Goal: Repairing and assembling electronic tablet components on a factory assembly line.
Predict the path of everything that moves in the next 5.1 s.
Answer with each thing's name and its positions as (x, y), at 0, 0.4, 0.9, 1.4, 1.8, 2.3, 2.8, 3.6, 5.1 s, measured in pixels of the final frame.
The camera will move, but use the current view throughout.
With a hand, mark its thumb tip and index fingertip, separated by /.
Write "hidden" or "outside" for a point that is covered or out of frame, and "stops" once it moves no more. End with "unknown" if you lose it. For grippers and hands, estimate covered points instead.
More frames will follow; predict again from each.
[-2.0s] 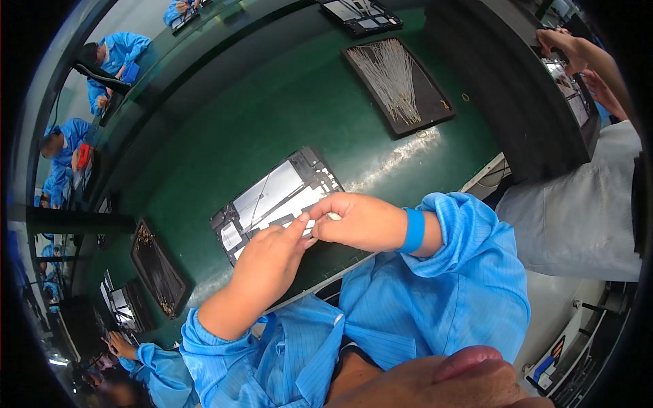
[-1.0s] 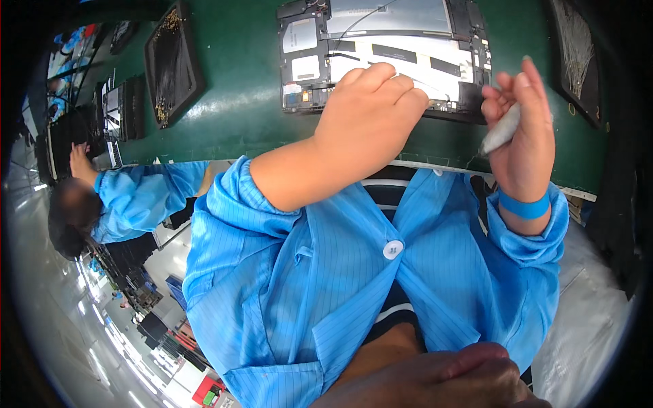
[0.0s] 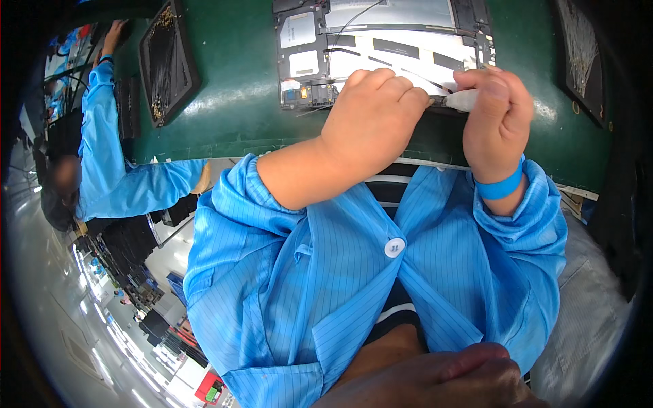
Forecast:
open tablet assembly on black pad: (386, 49) (379, 43) (389, 44) (391, 21) outside hidden hidden hidden hidden
open tablet assembly on black pad: hidden hidden hidden hidden hidden hidden hidden outside (388, 34)
white tape-wrapped pressing tool: (462, 100) (453, 90) hidden hidden hidden hidden outside (394, 47) (360, 125)
thin gray antenna cable: (416, 78) (387, 72) (349, 68) hidden hidden hidden hidden hidden hidden
left hand: (353, 86)/(332, 74) (338, 51)/(316, 41) (286, 62)/(287, 64) (290, 41)/(293, 20) outside outside outside outside (256, 37)/(259, 24)
right hand: (488, 85)/(482, 69) (464, 53)/(452, 48) (498, 96)/(486, 90) (485, 99)/(486, 89) (508, 110)/(512, 105) (507, 104)/(511, 98) unknown

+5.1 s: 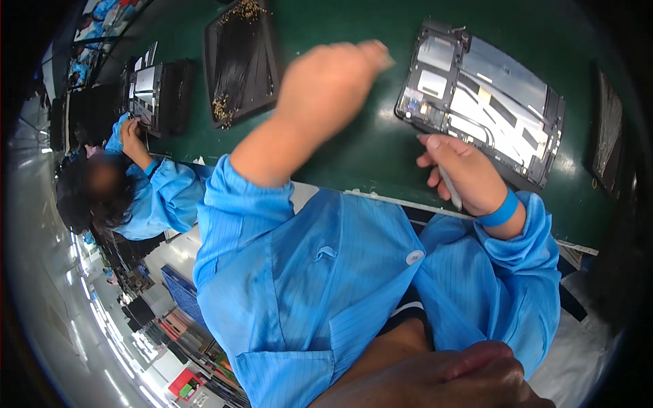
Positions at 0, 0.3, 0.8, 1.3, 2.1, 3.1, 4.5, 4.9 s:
white tape-wrapped pressing tool: (450, 186) (467, 181) (496, 173) (489, 139) (472, 134) (488, 98) hidden hidden
thin black antenna cable: hidden (341, 144) (344, 127) (346, 123) (351, 119) (424, 141) (513, 81) (513, 81)
left hand: (370, 70)/(373, 56) (410, 187)/(449, 169) (438, 132)/(442, 126) (439, 134)/(441, 127) (436, 133)/(441, 128) (423, 173)/(422, 161) (465, 143)/(456, 133) (477, 151)/(466, 136)
right hand: (433, 141)/(420, 153) (443, 188)/(426, 185) (514, 124)/(498, 113) (521, 129)/(512, 102) (484, 100)/(481, 88) (474, 97)/(466, 75) (597, 155)/(593, 159) (605, 164)/(599, 166)

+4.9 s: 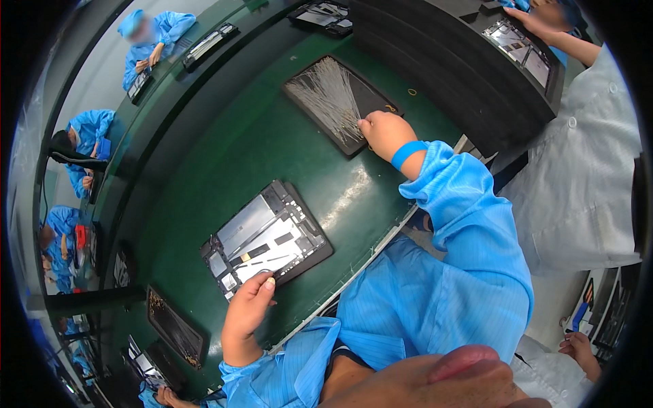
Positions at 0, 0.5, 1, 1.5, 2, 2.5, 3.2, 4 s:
open tablet assembly on black pad: (265, 242) (265, 242) (265, 242) (265, 242) (265, 242) (265, 242) (251, 262) (127, 231)
white tape-wrapped pressing tool: hidden hidden (339, 281) (318, 238) (300, 248) (288, 261) (356, 238) hidden
thin gray antenna cable: (356, 108) (289, 243) (293, 273) (244, 260) (250, 255) (256, 256) hidden hidden
left hand: (271, 282)/(272, 274) (280, 263)/(263, 238) (293, 284)/(292, 276) (294, 270)/(291, 265) (291, 272)/(293, 264) (291, 273)/(293, 264) (221, 287)/(232, 284) (173, 224)/(184, 228)
right hand: (361, 120)/(369, 123) (300, 239)/(305, 233) (296, 273)/(304, 276) (310, 210)/(307, 195) (297, 228)/(293, 215) (270, 270)/(266, 250) (317, 215)/(324, 223) (326, 215)/(322, 209)

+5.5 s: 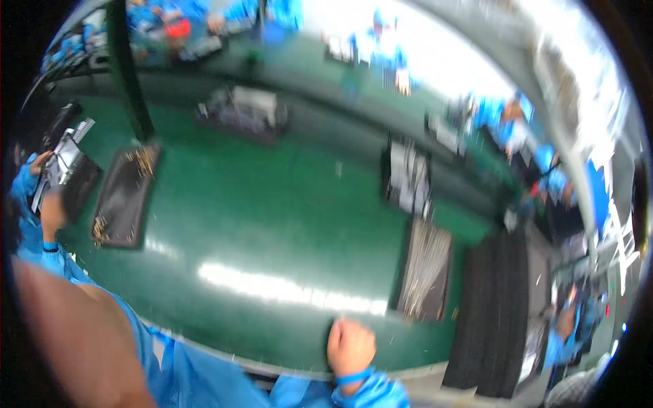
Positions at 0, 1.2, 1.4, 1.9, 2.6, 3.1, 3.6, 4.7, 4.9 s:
open tablet assembly on black pad: (408, 175) (408, 175) (408, 175) (408, 175) (408, 175) (408, 175) (408, 175) (332, 138) (340, 141)
left hand: (43, 226)/(36, 148) (105, 268)/(103, 145) unknown
right hand: (337, 325)/(341, 331) (357, 307)/(360, 302) (361, 330)/(366, 331) (361, 325)/(362, 332) (350, 319)/(354, 319) (349, 330)/(353, 325) (384, 345)/(388, 340) (380, 357)/(384, 350) (379, 355)/(384, 348)

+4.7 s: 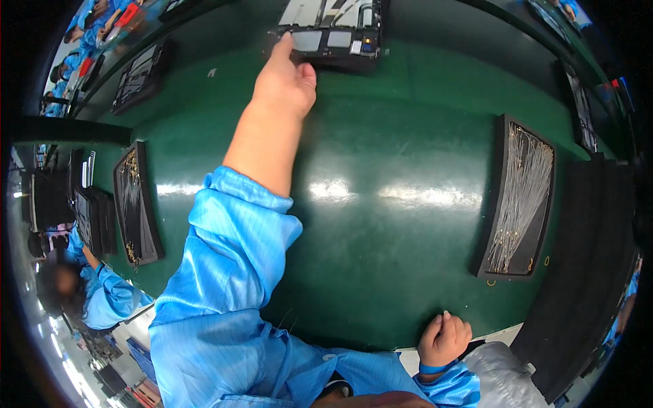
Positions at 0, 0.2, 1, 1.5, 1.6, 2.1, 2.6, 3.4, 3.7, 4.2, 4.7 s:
open tablet assembly on black pad: (331, 24) (333, 28) (322, 233) stops
white tape-wrapped pressing tool: hidden hidden hidden hidden hidden hidden (324, 349) (327, 330) (311, 310) hidden hidden
thin black antenna cable: hidden hidden hidden hidden hidden (273, 342) (295, 346) (218, 294) (219, 295) hidden hidden
left hand: (282, 43)/(294, 48) (275, 46)/(286, 50) (141, 187)/(141, 187) (178, 262)/(175, 258) (225, 303)/(223, 311) (254, 331)/(256, 338) (283, 340)/(286, 336) (280, 302)/(280, 298) (282, 302)/(281, 295) (271, 299)/(275, 289) (239, 293)/(246, 297)
right hand: (440, 318)/(445, 313) (439, 316)/(445, 311) (444, 306)/(447, 302) (326, 345)/(355, 300) (282, 352)/(291, 314) (298, 363)/(299, 338) (308, 353)/(307, 345) (323, 301)/(321, 284) (328, 303)/(322, 275) (266, 306)/(272, 297) (289, 269)/(291, 248)

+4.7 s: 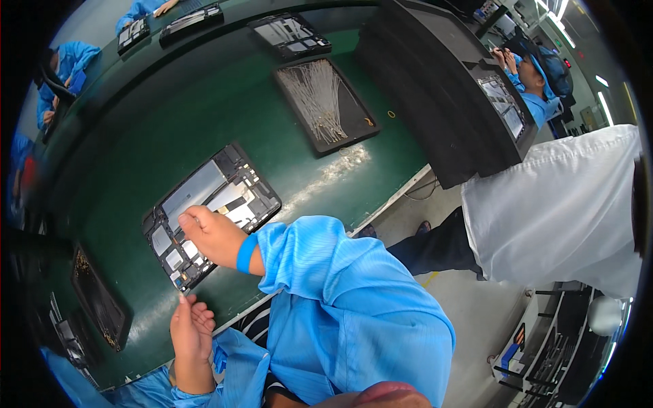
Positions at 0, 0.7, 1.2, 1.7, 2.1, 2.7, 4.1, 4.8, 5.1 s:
white tape-wrapped pressing tool: hidden (211, 237) (197, 238) (225, 252) (253, 264) (295, 280) (260, 211) (282, 178) (310, 203)
thin black antenna cable: hidden hidden (207, 270) (183, 202) stops
thin gray antenna cable: hidden hidden hidden hidden (344, 111) (221, 270) hidden (207, 231) (202, 232)
left hand: (184, 296)/(192, 300) (225, 301)/(231, 293) (217, 283)/(225, 275) (193, 285)/(209, 278) (194, 285)/(208, 277) (249, 284)/(246, 271) unknown
right hand: (183, 220)/(185, 219) (199, 210)/(197, 212) (186, 249)/(192, 239) (303, 117)/(317, 114) (350, 118)/(351, 123) (262, 278)/(265, 280) (267, 189)/(258, 184) (270, 144)/(262, 151) (275, 177)/(282, 183)

